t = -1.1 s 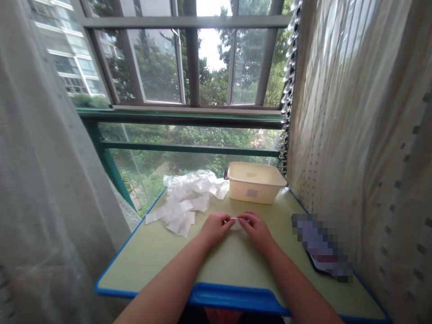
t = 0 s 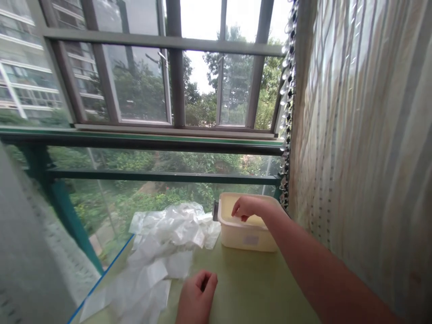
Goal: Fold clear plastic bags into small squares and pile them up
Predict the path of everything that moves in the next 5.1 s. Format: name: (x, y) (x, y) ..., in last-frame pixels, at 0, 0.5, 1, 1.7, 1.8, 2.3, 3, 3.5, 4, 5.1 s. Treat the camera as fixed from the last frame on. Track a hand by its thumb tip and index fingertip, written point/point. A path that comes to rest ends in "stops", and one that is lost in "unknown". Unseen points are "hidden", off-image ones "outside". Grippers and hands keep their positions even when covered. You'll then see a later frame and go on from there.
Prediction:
thin clear plastic bag: (180, 265) (180, 265) (180, 265) (180, 265) (180, 265) (195, 274) (222, 290) (233, 287) (228, 289) (226, 290)
left hand: (216, 273)/(215, 289) (218, 273)/(217, 289) (218, 275)/(217, 292) (216, 273)/(216, 289) (206, 271)/(209, 285) (190, 270)/(186, 248) (220, 318)/(233, 308) (231, 300)/(223, 279) (212, 282)/(220, 277) (219, 285)/(217, 268)
right hand: (238, 218)/(234, 216) (238, 219)/(234, 216) (237, 216)/(234, 215) (229, 207)/(225, 205) (209, 224)/(206, 222) (208, 264)/(210, 270) (227, 274)/(215, 288) (233, 274)/(223, 269) (231, 268)/(226, 270) (226, 280)/(224, 285)

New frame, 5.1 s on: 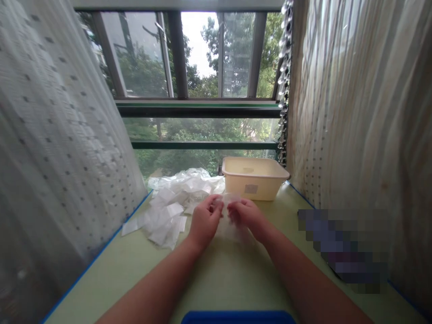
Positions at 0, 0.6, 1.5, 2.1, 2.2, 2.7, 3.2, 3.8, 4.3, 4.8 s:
thin clear plastic bag: (230, 217) (228, 218) (234, 228) (237, 235) (229, 242) (222, 238) (223, 240) (230, 244) (231, 227) (227, 238)
left hand: (224, 203)/(223, 197) (210, 191)/(218, 204) (199, 189)/(216, 201) (223, 217)/(227, 216) (223, 209)/(226, 218) (206, 188)/(225, 209) (197, 186)/(208, 198) (219, 212)/(221, 207) (231, 218)/(217, 197) (228, 207)/(220, 199)
right hand: (230, 205)/(228, 209) (237, 198)/(233, 201) (242, 196)/(241, 204) (241, 208)/(238, 207) (240, 211)/(232, 195) (228, 212)/(226, 214) (237, 229)/(231, 226) (233, 214)/(233, 218) (239, 202)/(236, 201) (243, 192)/(243, 198)

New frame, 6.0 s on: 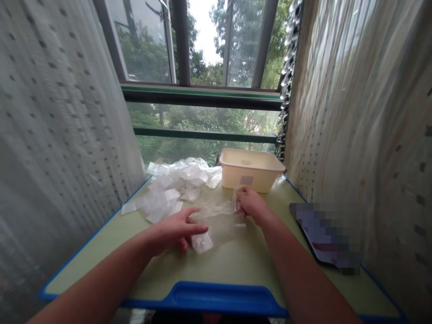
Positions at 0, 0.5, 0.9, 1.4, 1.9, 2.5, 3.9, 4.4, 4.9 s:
thin clear plastic bag: (216, 223) (212, 240) (214, 237) (210, 245) (204, 253) (211, 240) stops
left hand: (206, 225)/(201, 209) (202, 228)/(190, 224) (208, 236)/(220, 222) (184, 230)/(188, 239) (204, 245)/(215, 221) (211, 216)/(210, 217) (212, 237)/(219, 220) (205, 210)/(205, 203) (202, 210)/(201, 202)
right hand: (236, 192)/(235, 193) (220, 221)/(221, 212) (226, 236)/(220, 216) (228, 235)/(228, 221) (219, 236)/(217, 228) (211, 208)/(214, 215) (228, 223)/(227, 218) (235, 225)/(225, 225) (229, 233)/(225, 230)

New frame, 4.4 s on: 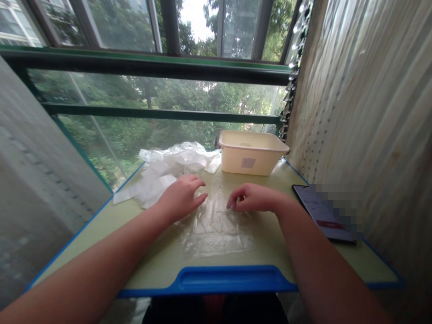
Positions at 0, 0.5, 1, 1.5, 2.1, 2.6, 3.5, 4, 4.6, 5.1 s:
thin clear plastic bag: (215, 222) (215, 225) (226, 225) (226, 222) (229, 238) (226, 235) (220, 233) (215, 230) (221, 225) (218, 226)
left hand: (207, 195)/(206, 188) (204, 196)/(202, 188) (223, 248)/(223, 233) (221, 251)/(224, 246) (230, 260)/(242, 252) (215, 245)/(229, 209) (211, 195)/(198, 198) (207, 193)/(205, 195) (207, 193)/(213, 181) (208, 196)/(208, 202)
right hand: (240, 209)/(229, 209) (234, 218)/(230, 215) (235, 215)/(229, 211) (237, 217)/(229, 206) (239, 217)/(229, 206) (239, 217)/(228, 205) (230, 204)/(226, 196) (227, 202)/(226, 202) (227, 197)/(225, 197) (228, 195)/(223, 194)

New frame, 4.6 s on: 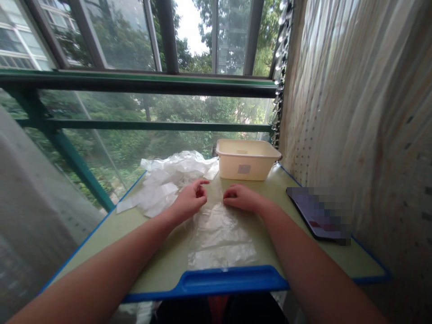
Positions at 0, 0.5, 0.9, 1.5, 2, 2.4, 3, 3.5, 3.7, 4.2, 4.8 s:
left hand: (206, 199)/(211, 187) (207, 202)/(207, 207) (210, 212)/(211, 208) (204, 213)/(210, 213) (208, 201)/(205, 202) (201, 216)/(199, 214) (198, 213)/(202, 211) (207, 210)/(208, 206) (210, 211)/(208, 215) (213, 211)/(211, 214) (206, 216)/(213, 219)
right hand: (226, 202)/(224, 202) (226, 201)/(222, 200) (231, 205)/(228, 202) (230, 207)/(226, 207) (220, 194)/(221, 195) (216, 196)/(216, 195) (219, 191)/(220, 177) (223, 199)/(219, 199) (223, 204)/(220, 204) (225, 196)/(222, 197) (227, 199)/(225, 203)

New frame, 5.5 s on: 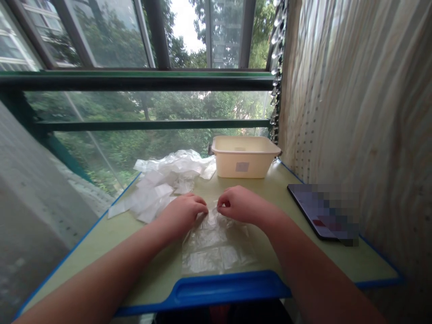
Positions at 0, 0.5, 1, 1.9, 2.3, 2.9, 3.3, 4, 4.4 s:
left hand: (195, 212)/(210, 215) (192, 212)/(205, 219) (196, 209)/(206, 214) (201, 204)/(206, 201) (205, 219)/(209, 206) (207, 212)/(212, 212) (207, 226)/(209, 227) (188, 214)/(177, 213) (177, 211)/(163, 213)
right hand: (222, 208)/(220, 212) (222, 208)/(219, 210) (228, 224)/(219, 224) (220, 201)/(217, 200) (219, 207)/(215, 203) (220, 217)/(218, 212) (222, 223)/(217, 217) (237, 196)/(238, 189) (235, 200)/(229, 198)

